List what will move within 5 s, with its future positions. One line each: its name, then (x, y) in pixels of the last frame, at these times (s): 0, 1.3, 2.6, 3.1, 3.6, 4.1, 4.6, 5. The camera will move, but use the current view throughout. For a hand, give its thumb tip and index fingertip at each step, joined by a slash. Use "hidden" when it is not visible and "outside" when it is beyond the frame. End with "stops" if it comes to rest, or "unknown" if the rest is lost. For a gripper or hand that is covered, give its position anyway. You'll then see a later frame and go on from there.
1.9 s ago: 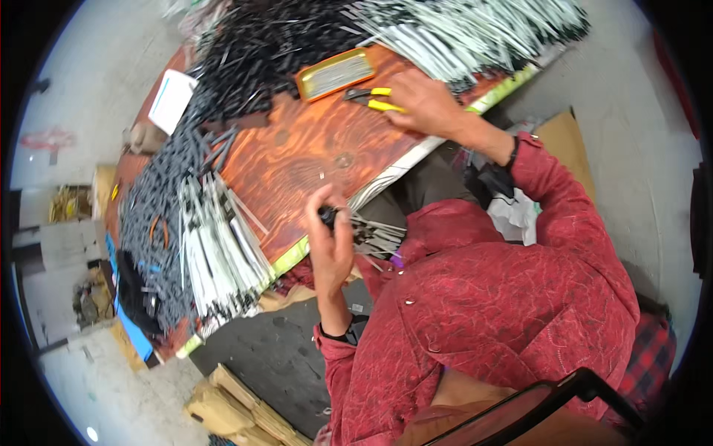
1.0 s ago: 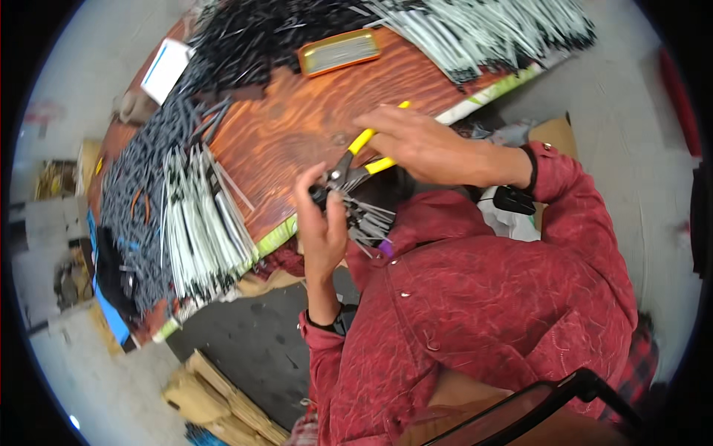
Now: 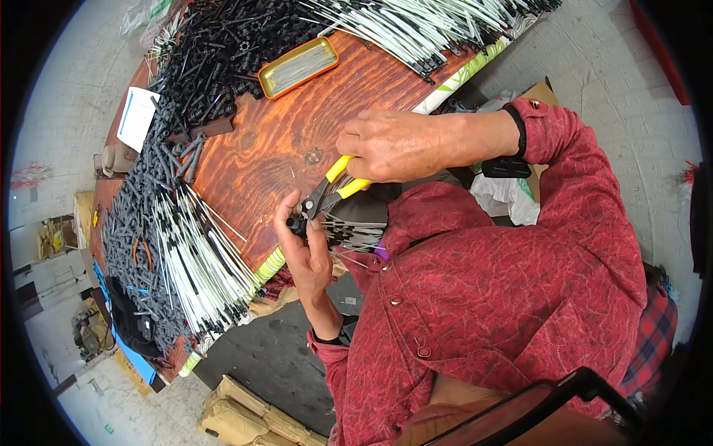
yellow-handled cutting pliers: (342, 180) (378, 187) (370, 197) (358, 195) (366, 216) (318, 180) (292, 194) (291, 190)
left hand: (313, 217)/(295, 194) (336, 222)/(325, 196) (329, 230)/(314, 200) (321, 234)/(294, 196) (324, 244)/(315, 210) (316, 241)/(296, 218) (303, 232)/(284, 214) (300, 216)/(280, 204)
right hand: (371, 177)/(369, 163) (399, 198)/(412, 186) (390, 204)/(404, 198) (399, 200)/(372, 167) (369, 189)/(404, 231) (344, 215)/(316, 180) (318, 233)/(288, 202) (318, 227)/(283, 193)

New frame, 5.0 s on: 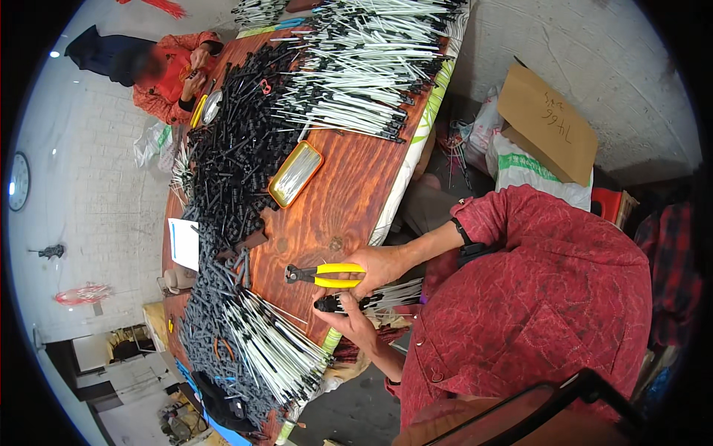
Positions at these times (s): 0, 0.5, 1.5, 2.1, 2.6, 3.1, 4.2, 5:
yellow-handled cutting pliers: (328, 275) (326, 271) (325, 256) (321, 255) (344, 246) (377, 245) (361, 251) (370, 257)
left hand: (341, 295)/(323, 289) (343, 293)/(327, 288) (357, 286)/(337, 284) (355, 285)/(340, 281) (355, 282)/(338, 278) (358, 282)/(344, 279) (358, 279)/(337, 273) (362, 289)/(342, 283)
right hand: (359, 298)/(323, 279) (353, 290)/(334, 273) (353, 281)/(338, 268) (347, 276)/(325, 256) (368, 255)/(351, 249) (395, 254)/(380, 255) (373, 247)/(365, 244) (387, 261)/(375, 250)

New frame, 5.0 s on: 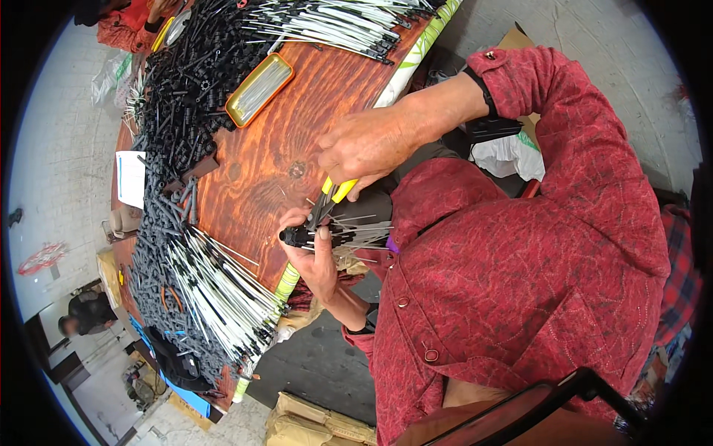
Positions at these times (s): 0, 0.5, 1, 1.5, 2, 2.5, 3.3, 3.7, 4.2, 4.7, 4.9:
yellow-handled cutting pliers: (338, 187) (369, 200) (360, 214) (364, 220) (372, 207) (355, 191) (356, 193) (353, 192) (352, 187) (349, 186) (347, 185)
umbrella rib bundle with black hub: (340, 235) (344, 233) (342, 244) (347, 251) (346, 245) (345, 239) (345, 242) (343, 237) stops
left hand: (326, 225)/(302, 218) (327, 232)/(308, 217) (320, 240)/(298, 215) (326, 249)/(305, 224) (330, 247)/(306, 218) (331, 237)/(308, 214) (333, 235)/(307, 216) (333, 234)/(305, 214) (329, 230)/(302, 213) stops
right hand: (358, 194)/(344, 180) (355, 201)/(398, 204) (370, 196)/(388, 207) (366, 197)/(392, 221) (396, 207)/(394, 219) (374, 191)/(371, 195) (377, 195)/(378, 193) (380, 191)/(371, 196) (380, 182)/(362, 195) (390, 179)/(356, 200) (382, 179)/(354, 198)

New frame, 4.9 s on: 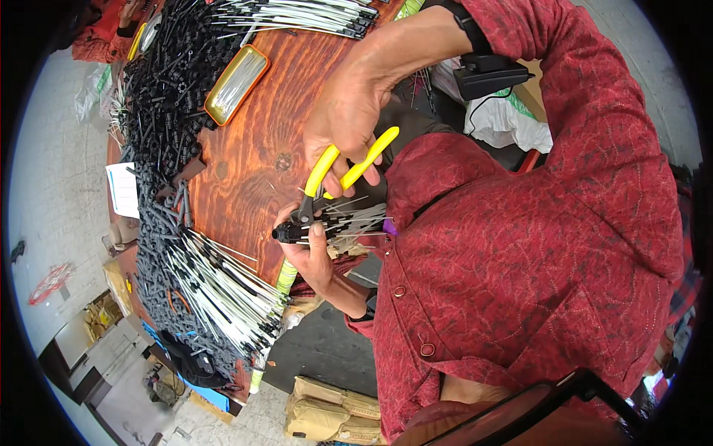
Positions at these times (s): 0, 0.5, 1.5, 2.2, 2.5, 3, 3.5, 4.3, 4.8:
yellow-handled cutting pliers: (333, 176) (333, 191) (358, 202) (330, 192) (331, 207) (336, 189) (335, 193) (335, 204) (328, 179)
left hand: (318, 224)/(292, 211) (312, 229)/(290, 217) (331, 252)/(300, 218) (331, 233)/(299, 204) (328, 239)/(300, 217) (334, 238)/(307, 214) (332, 238)/(309, 217) (317, 220)/(291, 206) (324, 222)/(290, 204)
right hand: (369, 166)/(342, 187) (364, 209)/(354, 202) (341, 211)/(382, 209) (351, 202)/(357, 171) (348, 208)/(353, 180) (355, 205)/(356, 185) (344, 202)/(362, 176) (355, 213)/(355, 190) (343, 189)/(346, 166)

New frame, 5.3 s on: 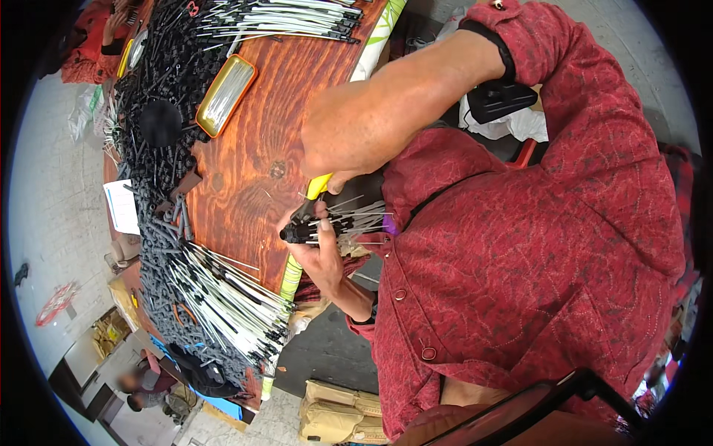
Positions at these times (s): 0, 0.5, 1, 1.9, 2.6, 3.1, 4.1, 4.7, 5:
yellow-handled cutting pliers: (319, 185) (296, 130) (291, 97) stops
umbrella rib bundle with black hub: (339, 225) (344, 243) (293, 296) (355, 230) (346, 266) (356, 277) (345, 279) (342, 282) (341, 284)
left hand: (323, 220)/(300, 210) (320, 237)/(284, 224) (232, 351)/(222, 346) (352, 227)/(364, 215) (347, 279)/(322, 270) (360, 295)/(332, 270) (347, 279)/(329, 281) (342, 281)/(328, 287) (360, 287)/(331, 289)
right hand: (344, 190)/(337, 165) (318, 139)/(308, 117) (333, 165)/(318, 155) (368, 243)/(336, 234) (380, 265)/(338, 246) (378, 268)/(353, 258) (365, 279)/(343, 266) (370, 284)/(344, 266) (367, 286)/(339, 265)

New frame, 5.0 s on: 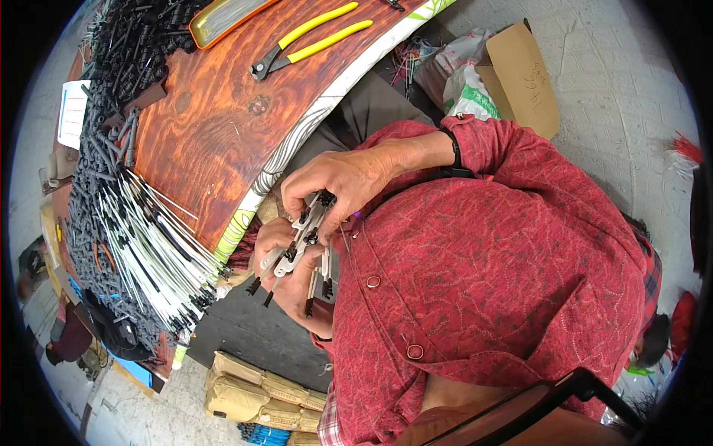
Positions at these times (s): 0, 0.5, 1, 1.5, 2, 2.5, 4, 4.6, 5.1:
umbrella rib bundle with black hub: (304, 236) (297, 234) (294, 234) (294, 232) (290, 232) (289, 226) (287, 218) (304, 229) (309, 232)
left hand: (324, 242)/(293, 240) (315, 235)/(288, 233) (304, 228)/(283, 237) (305, 229)/(284, 233) (297, 222)/(284, 228) (277, 216)/(281, 227) (279, 207)/(260, 203) (313, 241)/(275, 216) (317, 274)/(278, 225)
right hand: (330, 243)/(306, 216) (318, 238)/(303, 219) (320, 235)/(306, 213) (316, 231)/(305, 210) (310, 227)/(299, 205) (302, 220)/(294, 198) (309, 222)/(297, 201) (326, 228)/(309, 215) (325, 231)/(309, 218)

